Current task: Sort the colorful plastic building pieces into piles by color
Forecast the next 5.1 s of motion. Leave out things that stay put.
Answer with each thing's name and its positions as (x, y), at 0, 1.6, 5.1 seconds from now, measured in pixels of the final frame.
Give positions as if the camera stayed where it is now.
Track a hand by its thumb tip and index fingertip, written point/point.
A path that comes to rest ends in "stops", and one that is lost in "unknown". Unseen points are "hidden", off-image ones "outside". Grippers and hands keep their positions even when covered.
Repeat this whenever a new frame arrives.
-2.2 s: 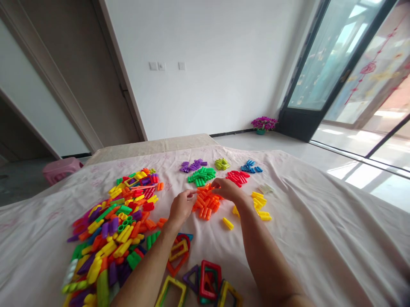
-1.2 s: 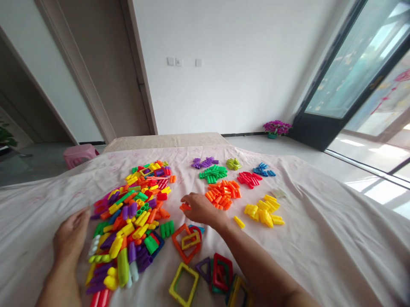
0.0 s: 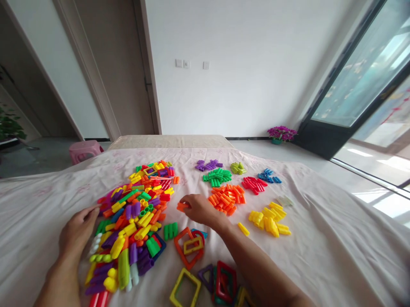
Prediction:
right hand: (187, 208)/(181, 205) (224, 185)/(221, 189) (223, 191)/(219, 188)

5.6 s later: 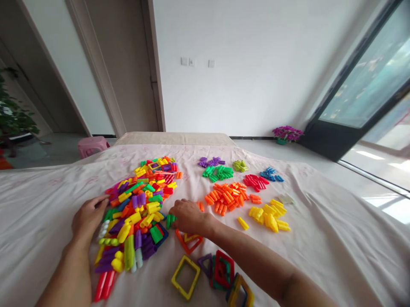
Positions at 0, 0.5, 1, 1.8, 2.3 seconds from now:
green triple-tube block: (171, 220) (213, 170) hidden hidden hidden
right hand: (172, 226)/(172, 216) (212, 176)/(213, 175) (198, 180)/(194, 176) (223, 173)/(223, 173) (242, 174)/(239, 171)

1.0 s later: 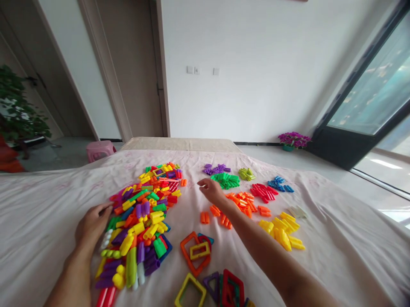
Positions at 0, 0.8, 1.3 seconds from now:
right hand: (203, 188)/(198, 184) (228, 182)/(228, 182) (249, 184)/(246, 180)

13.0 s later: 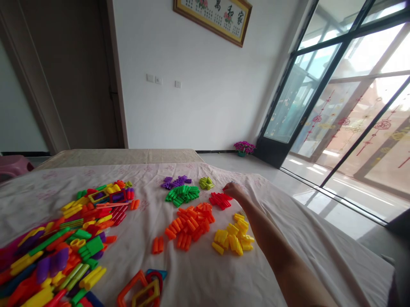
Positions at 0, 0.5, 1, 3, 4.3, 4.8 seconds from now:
green tube block: (94, 246) (94, 246) (94, 246) (179, 191) hidden hidden
purple plastic piece: hidden hidden hidden (112, 234) (178, 180) (175, 180)

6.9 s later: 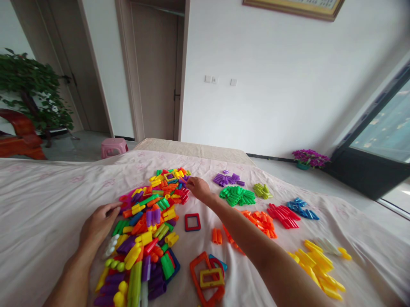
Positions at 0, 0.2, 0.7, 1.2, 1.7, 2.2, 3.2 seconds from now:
thin orange stick: (186, 183) (195, 193) (201, 215) stops
short orange tube block: (198, 193) (198, 193) (198, 192) (235, 213) hidden hidden hidden
bunch of red tube pieces: (183, 195) (183, 195) (183, 195) (183, 195) (183, 195) (187, 198) (195, 198)
right hand: (188, 186)/(187, 186) (192, 192)/(194, 196) (197, 196)/(195, 188) (232, 208)/(226, 207) (204, 199)/(196, 191) (192, 203)/(190, 198) (197, 200)/(198, 203)

